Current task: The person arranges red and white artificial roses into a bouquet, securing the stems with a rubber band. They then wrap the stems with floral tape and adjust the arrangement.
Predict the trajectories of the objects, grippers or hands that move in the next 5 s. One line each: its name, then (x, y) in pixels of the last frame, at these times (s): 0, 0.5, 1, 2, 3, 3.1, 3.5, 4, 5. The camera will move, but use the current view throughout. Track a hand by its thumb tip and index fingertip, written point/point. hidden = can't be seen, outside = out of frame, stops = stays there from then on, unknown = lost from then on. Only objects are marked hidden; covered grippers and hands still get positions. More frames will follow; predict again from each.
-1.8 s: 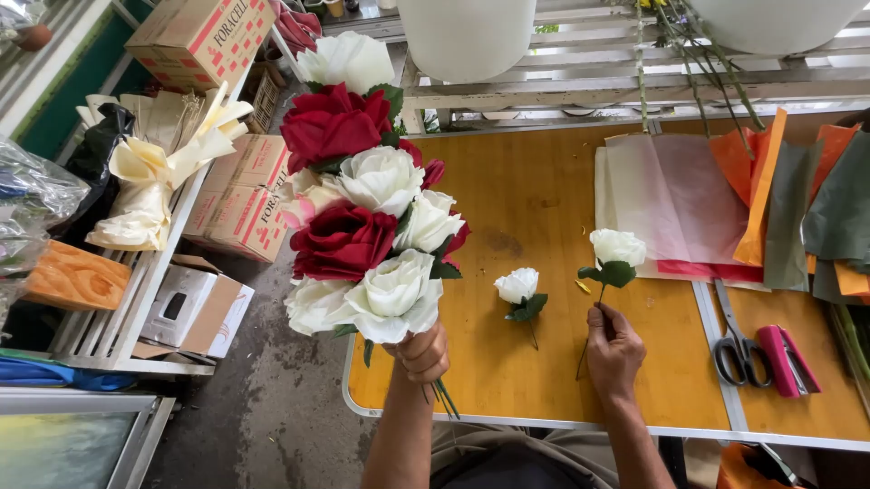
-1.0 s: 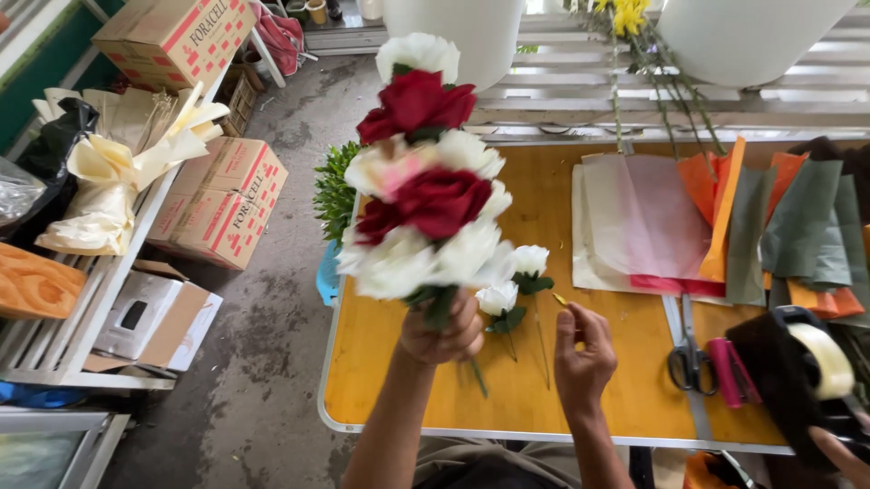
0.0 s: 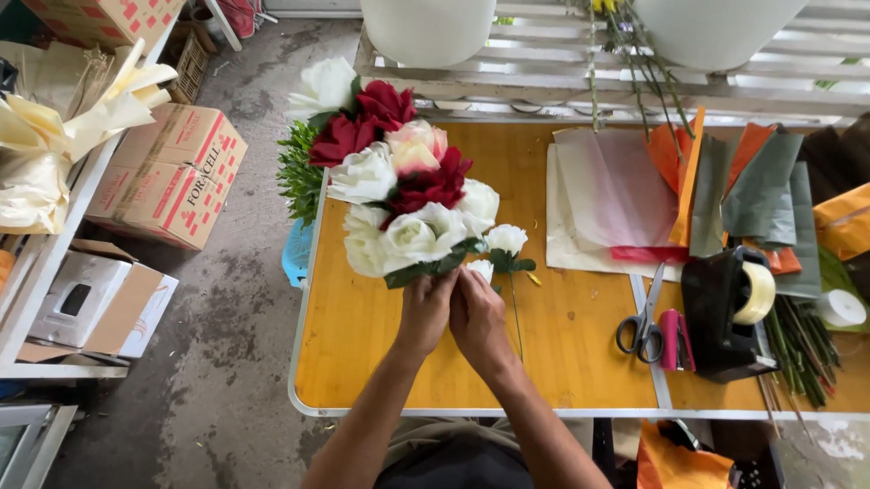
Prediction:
bouquet of red and white roses: (405, 190) (411, 220) (446, 220) (464, 236) (570, 207) (570, 212) (575, 259) (562, 238) (527, 267)
left hand: (456, 258)/(457, 248) (438, 256)/(443, 239) (487, 307)/(492, 286) (526, 292)/(525, 277) (589, 305)/(584, 313) (596, 315)/(596, 312) (632, 356)/(614, 342) (626, 317)/(618, 305) (604, 337)/(599, 325)
right hand: (451, 285)/(442, 263) (462, 323)/(468, 342) (483, 319)/(471, 339) (509, 338)/(511, 349) (565, 323)/(550, 331) (570, 329)/(555, 337) (634, 364)/(629, 385) (751, 363)/(789, 351) (769, 322)/(760, 331)

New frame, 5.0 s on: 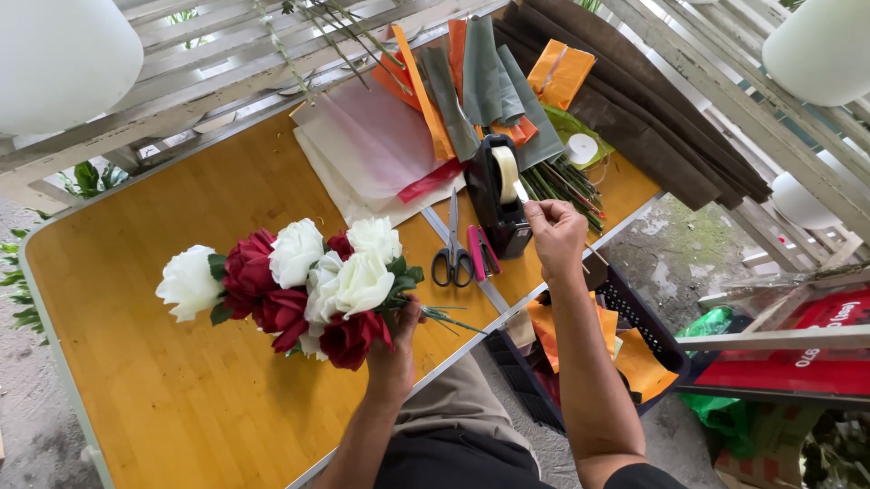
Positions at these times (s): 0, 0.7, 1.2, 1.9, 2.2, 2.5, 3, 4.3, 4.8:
bouquet of red and white roses: (310, 285) (387, 240) (419, 232) (426, 236) (415, 230) (418, 229) (419, 228) (404, 222) (405, 216)
left hand: (415, 302)/(407, 293) (479, 251)/(462, 249) (517, 247)/(498, 248) (521, 242)/(517, 250) (513, 238)/(505, 244) (516, 243)/(502, 248) (506, 249)/(507, 252) (487, 245)/(489, 246) (487, 249)/(487, 249)
right hand: (528, 204)/(527, 215) (537, 245)/(532, 244) (537, 263)/(544, 275) (522, 267)/(533, 298) (517, 266)/(530, 295) (518, 261)/(537, 277) (517, 245)/(535, 222) (502, 230)/(500, 224) (506, 247)/(504, 240)

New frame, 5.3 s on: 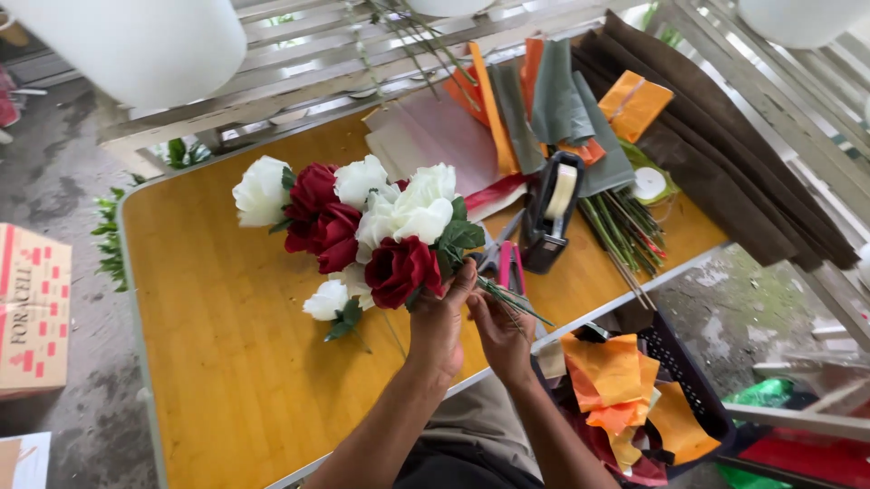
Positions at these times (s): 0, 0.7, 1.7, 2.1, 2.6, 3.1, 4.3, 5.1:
bouquet of red and white roses: (367, 228) (247, 260) (185, 264) (225, 233) (134, 197) (106, 123) (169, 126) (224, 120)
white rose with long stem: (348, 248) (348, 248) (348, 248) (348, 248) (348, 248) (348, 248) (374, 175) (313, 179)
left hand: (471, 260)/(461, 251) (366, 285)/(362, 281) (261, 330)/(264, 331) (294, 312)/(298, 333) (214, 289)/(218, 287) (193, 225)/(210, 240) (244, 210)/(265, 207) (293, 220)/(303, 227)
right hand: (469, 294)/(466, 298) (428, 284)/(417, 268) (276, 354)/(273, 369) (301, 334)/(293, 337) (353, 343)/(350, 325) (384, 316)/(390, 300) (345, 262)/(344, 255) (315, 260)/(310, 248)

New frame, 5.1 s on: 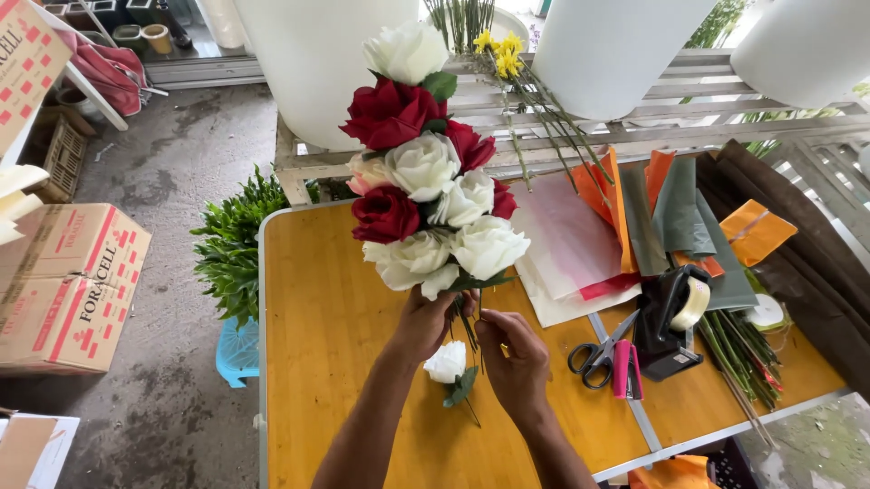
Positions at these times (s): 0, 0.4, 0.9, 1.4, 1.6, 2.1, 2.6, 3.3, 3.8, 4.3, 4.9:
bouquet of red and white roses: (428, 183) (419, 188) (414, 193) (425, 189) (423, 185) (378, 184) (415, 183) (422, 173) (407, 172) (457, 174) (390, 182)
white rose with long stem: (488, 249) (487, 240) (478, 249) (485, 243) (487, 244) (426, 231) hidden hidden hidden hidden hidden
left hand: (462, 283)/(470, 292) (463, 284)/(472, 268) (459, 283)/(470, 269) (465, 280)/(478, 270) (463, 278)/(475, 270) (434, 262)/(440, 265) (441, 286)/(448, 302) (453, 272)/(469, 259) (444, 269)/(447, 270) (458, 272)/(456, 285) (440, 271)/(435, 267)
right hand: (479, 326)/(479, 314) (473, 309)/(476, 291) (468, 305)/(470, 288) (471, 309)/(470, 286) (468, 306)/(469, 282) (451, 300)/(454, 271) (440, 303)/(428, 300) (445, 288)/(443, 277) (432, 292)/(434, 276) (450, 290)/(437, 301) (426, 298)/(426, 279)

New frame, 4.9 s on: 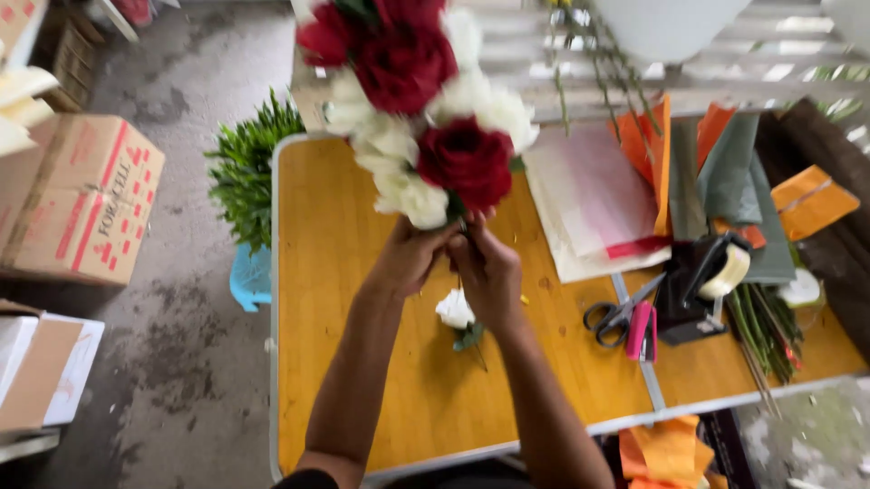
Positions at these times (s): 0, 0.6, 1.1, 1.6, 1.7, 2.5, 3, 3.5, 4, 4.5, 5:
bouquet of red and white roses: (421, 109) (385, 102) (395, 101) (378, 109) (379, 114) (394, 97) (394, 101) (378, 106) (436, 109) (458, 116) (479, 136)
white rose with short stem: (455, 311) (458, 308) (555, 244) (449, 204) (456, 202) (494, 136) (480, 148) (436, 145) hidden hidden hidden
left hand: (468, 215)/(462, 210) (432, 199)/(446, 199) (450, 210)/(464, 212) (450, 221)/(460, 200) (451, 220)/(460, 197) (460, 193)/(472, 196) (453, 203)/(470, 196) (447, 192)/(458, 197) (471, 216)/(482, 207) (477, 230)/(486, 212) (513, 226)/(502, 221)
right hand: (450, 242)/(451, 222) (480, 353)/(481, 352) (529, 270)/(539, 263) (466, 252)/(471, 241) (467, 252)/(472, 241) (468, 202)/(467, 194) (468, 218)/(458, 202) (479, 214)/(474, 196) (473, 227)/(458, 226) (481, 234)/(468, 242) (493, 239)/(478, 248)

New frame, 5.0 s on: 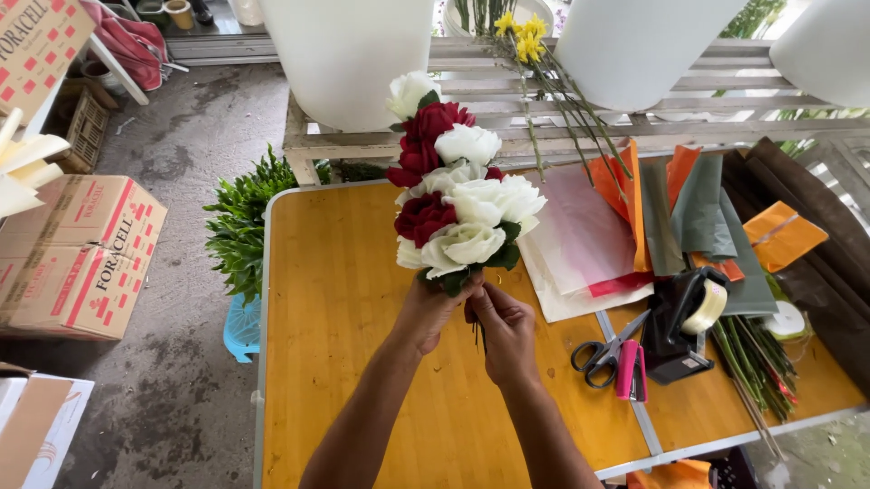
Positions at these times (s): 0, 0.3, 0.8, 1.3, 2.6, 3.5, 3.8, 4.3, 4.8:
bouquet of red and white roses: (455, 190) (464, 205) (510, 268) (582, 316) (626, 323) (829, 292) (800, 297) (611, 311) (605, 312)
left hand: (491, 273)/(482, 267) (505, 292)/(497, 273) (557, 341)/(553, 320) (645, 379)/(638, 369) (701, 384)/(697, 377) (693, 340)/(689, 341) (709, 379)/(708, 384) (683, 452)/(677, 454) (667, 379)/(702, 347)
right hand: (474, 285)/(460, 294) (494, 299)/(487, 290) (575, 356)/(562, 352) (648, 400)/(633, 390) (698, 402)/(702, 386) (793, 399)/(766, 391) (767, 410)/(745, 410) (689, 394)/(690, 379) (697, 382)/(685, 367)

